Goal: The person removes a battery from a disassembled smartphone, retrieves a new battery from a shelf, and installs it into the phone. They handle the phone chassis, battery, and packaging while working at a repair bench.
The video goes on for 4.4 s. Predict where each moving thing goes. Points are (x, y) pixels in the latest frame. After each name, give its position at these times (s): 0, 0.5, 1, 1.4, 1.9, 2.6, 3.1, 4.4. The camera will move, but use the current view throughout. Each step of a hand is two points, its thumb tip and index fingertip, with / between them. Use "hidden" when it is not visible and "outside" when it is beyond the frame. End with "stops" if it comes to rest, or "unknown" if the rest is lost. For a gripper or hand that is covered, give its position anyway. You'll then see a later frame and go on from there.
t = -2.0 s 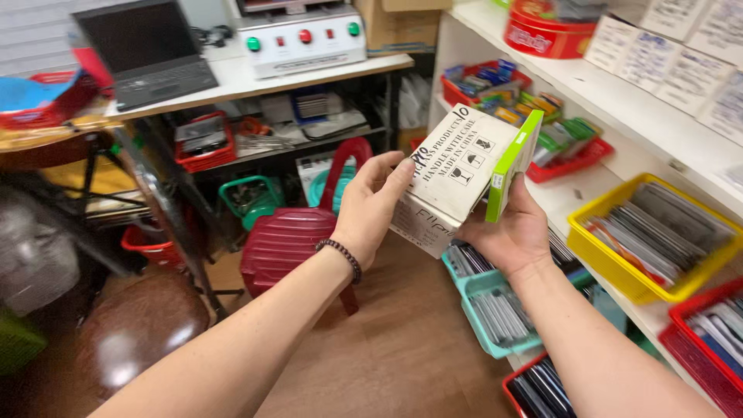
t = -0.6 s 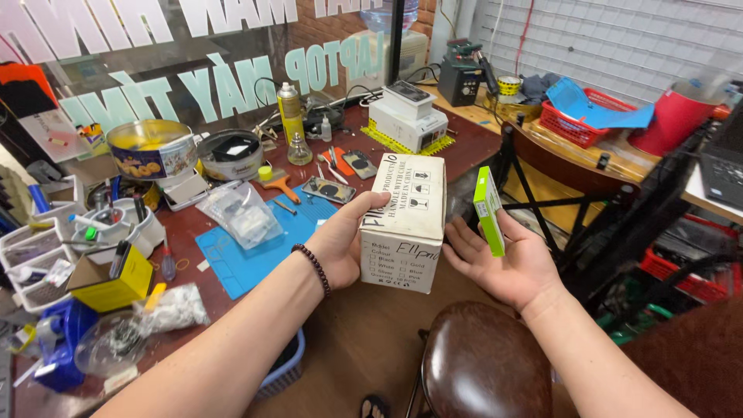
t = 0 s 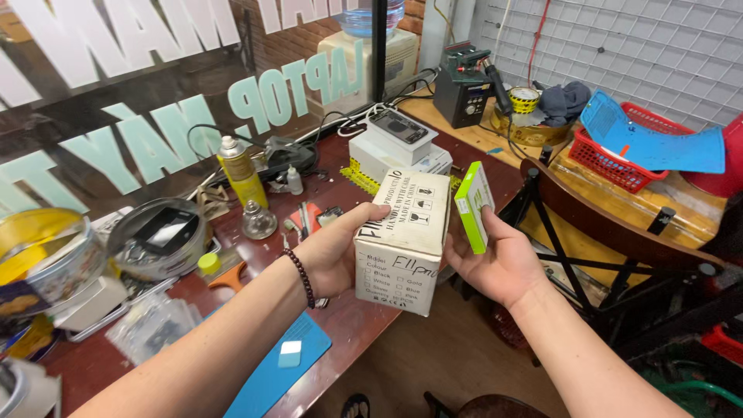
white cardboard box with handwriting: (403, 240) (465, 163) (483, 118) (461, 142) (462, 117) stops
green and white battery box: (474, 207) (522, 127) (512, 90) (491, 114) (428, 75) (336, 132) (351, 115) (351, 110)
left hand: (382, 210)/(405, 227) (443, 136)/(454, 163) (478, 109)/(470, 123) (461, 146)/(453, 149) (399, 75)/(401, 77) (306, 122)/(317, 136) (375, 126)/(332, 91) (369, 129)/(338, 76)
right hand: (486, 208)/(467, 205) (528, 129)/(519, 136) (518, 87)/(508, 90) (502, 108)/(493, 114) (451, 62)/(435, 71) (366, 126)/(356, 123) (365, 115)/(356, 117) (355, 100)/(346, 101)

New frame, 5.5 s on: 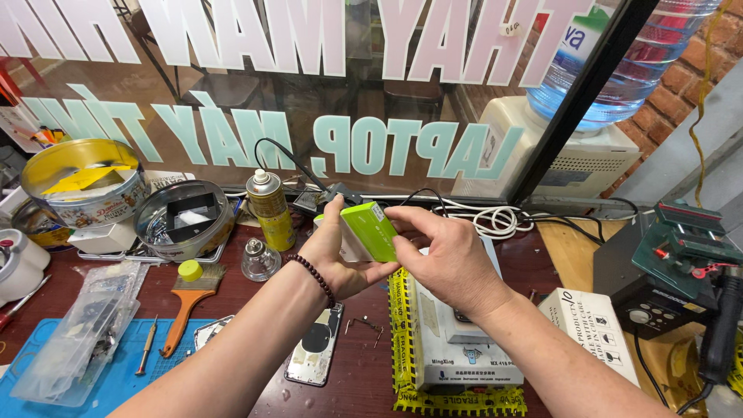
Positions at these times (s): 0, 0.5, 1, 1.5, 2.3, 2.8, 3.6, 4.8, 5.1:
green and white battery box: (362, 232) (387, 237) (390, 237) (394, 250) (358, 264) (363, 272) (352, 270) (349, 254) (323, 255)
left hand: (337, 196)/(385, 217) (376, 232)/(354, 224) (406, 268)/(380, 198) (404, 280)/(394, 220) (395, 298)/(374, 242) (395, 296)/(376, 241) (383, 295)/(371, 238) (374, 275)/(353, 217) (358, 275)/(336, 215)
right hand: (395, 238)/(385, 210) (407, 235)/(406, 225) (404, 237)/(391, 231) (405, 254)/(396, 239) (395, 273)/(381, 236) (388, 264)/(386, 248) (390, 273)/(389, 258) (375, 251)/(372, 254) (401, 215)/(395, 222)

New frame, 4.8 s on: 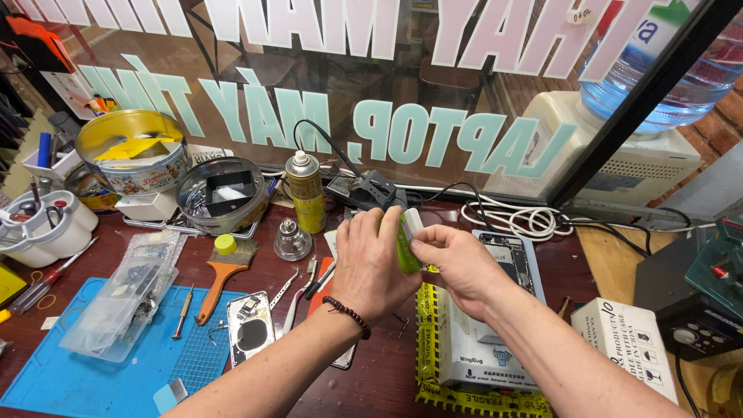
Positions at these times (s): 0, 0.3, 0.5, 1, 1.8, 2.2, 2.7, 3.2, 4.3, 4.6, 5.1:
green and white battery box: (401, 244) (375, 243) (389, 243) (315, 275) (387, 284) (419, 252) stops
clear plastic battery tray: (412, 224) (413, 224) (421, 225) (467, 219) (503, 240) (525, 244) (536, 208) (419, 246) (412, 261) stops
black phone battery: hidden (410, 229) (418, 230) (464, 220) (501, 242) (522, 245) (532, 206) (420, 244) (411, 268) stops
blue adhesive strip sheet: hidden (408, 231) (417, 233) (464, 221) (499, 243) (521, 247) (533, 209) (419, 247) (413, 261) stops
small SIM tray: hidden hidden hidden hidden hidden hidden hidden hidden (406, 222) (464, 214) hidden
left hand: (410, 266)/(395, 206) (393, 265)/(376, 203) (403, 263)/(386, 199) (294, 232)/(323, 245) (371, 276)/(372, 275) (385, 263)/(388, 262) (370, 261)/(369, 254) (364, 258)/(364, 250) (399, 224)/(400, 223) (458, 230)/(459, 217) (472, 277)/(469, 281)
right hand: (412, 243)/(408, 245) (443, 208)/(436, 215) (436, 217)/(428, 215) (500, 218)/(488, 215) (542, 246)/(526, 243) (566, 255)/(550, 252) (574, 221)/(555, 219) (443, 258)/(431, 257) (414, 226)/(414, 220) (469, 216)/(468, 210) (535, 278)/(529, 273)

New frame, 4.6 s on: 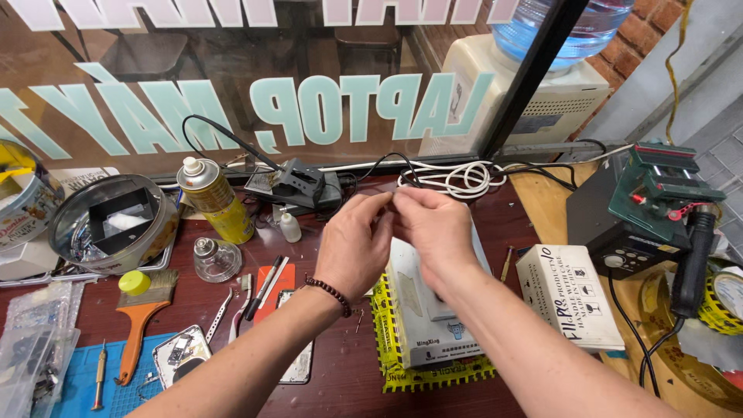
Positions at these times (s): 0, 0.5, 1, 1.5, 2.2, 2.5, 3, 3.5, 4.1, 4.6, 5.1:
open black smartphone chassis: (448, 254) (439, 249) (439, 250) (437, 227) (442, 216) (447, 223) (450, 226) (443, 227) (435, 231) (444, 232) (464, 225)
small SIM tray: (392, 195) hidden hidden hidden (476, 190) (476, 194) (483, 198) (495, 187) (474, 194) (479, 210) hidden
left hand: (388, 215)/(387, 199) (417, 253)/(416, 256) (417, 241)/(417, 255) (411, 227)/(432, 225) (415, 214)/(438, 215) (418, 219)/(441, 219) (416, 220)/(437, 219) (412, 226)/(437, 224) (418, 231)/(436, 235) (415, 224)/(432, 223) (426, 216)/(444, 212)
right hand: (399, 195)/(397, 188) (476, 241)/(470, 236) (474, 246)/(469, 245) (497, 218)/(494, 214) (487, 189)/(484, 186) (488, 194)/(486, 190) (488, 202)/(487, 198) (500, 188)/(497, 179) (483, 200)/(479, 193) (484, 215)/(481, 208) (488, 218)/(482, 202)

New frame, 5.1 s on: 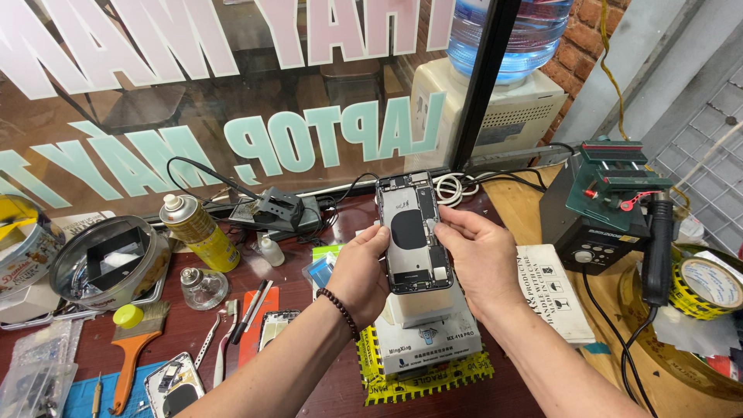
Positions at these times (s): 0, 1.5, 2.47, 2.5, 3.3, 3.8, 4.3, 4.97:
clear plastic battery tray: (319, 273) (336, 287) (294, 264) (294, 265) (291, 282) (296, 279) (291, 288) (311, 261)
black phone battery: hidden (335, 288) (300, 266) (300, 267) (294, 283) (297, 279) (292, 289) (338, 242)
blue adhesive strip sheet: (319, 273) (335, 288) (303, 267) (303, 268) (298, 282) (320, 259) (324, 266) (328, 266)
open black smartphone chassis: (413, 232) (417, 271) stops
clear plastic lid: hidden hidden (303, 259) (303, 260) (338, 227) (338, 227) (338, 227) hidden
left hand: (385, 228)/(402, 223) (322, 271)/(316, 280) (253, 244)/(304, 246) (248, 246)/(306, 247) (290, 276)/(296, 270) (295, 274)/(295, 267) (286, 281)/(288, 275) (305, 256)/(315, 264)
right hand: (438, 224)/(435, 210) (449, 244)/(448, 236) (292, 300)/(308, 241) (289, 300)/(308, 243) (321, 275)/(341, 272) (334, 266)/(341, 266) (316, 274)/(327, 261) (324, 255)/(344, 223)

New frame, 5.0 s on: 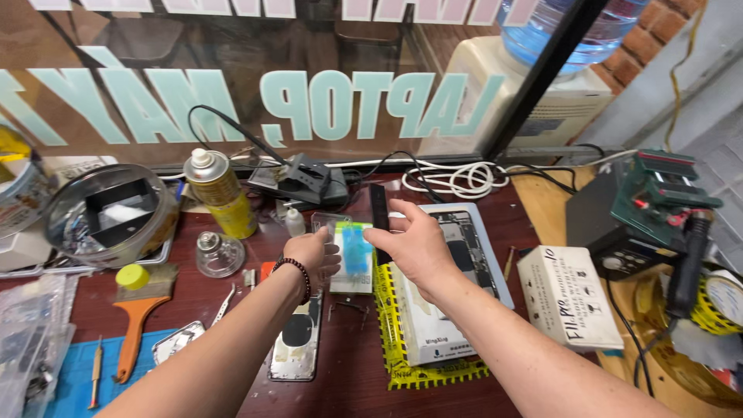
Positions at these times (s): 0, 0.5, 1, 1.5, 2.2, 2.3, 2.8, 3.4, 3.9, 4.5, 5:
black phone battery: (380, 223) (429, 213) (475, 228) (467, 231) (456, 222) (456, 221) (430, 243) (430, 252) (438, 253) stops
left hand: (325, 230)/(332, 239) (434, 214)/(446, 209) (485, 243)/(489, 225) (486, 245)/(476, 231) (482, 240)/(471, 226) (485, 235)/(472, 222) (434, 254)/(435, 245) (432, 265)/(417, 245) (436, 265)/(420, 244) stops
right hand: (368, 236)/(384, 204) (440, 230)/(455, 191) (516, 230)/(497, 219) (505, 233)/(489, 222) (490, 234)/(479, 222) (491, 231)/(480, 221) (495, 243)/(487, 231) (479, 268)/(470, 250) (478, 274)/(466, 258) (478, 278)/(466, 264) (480, 279)/(472, 259)

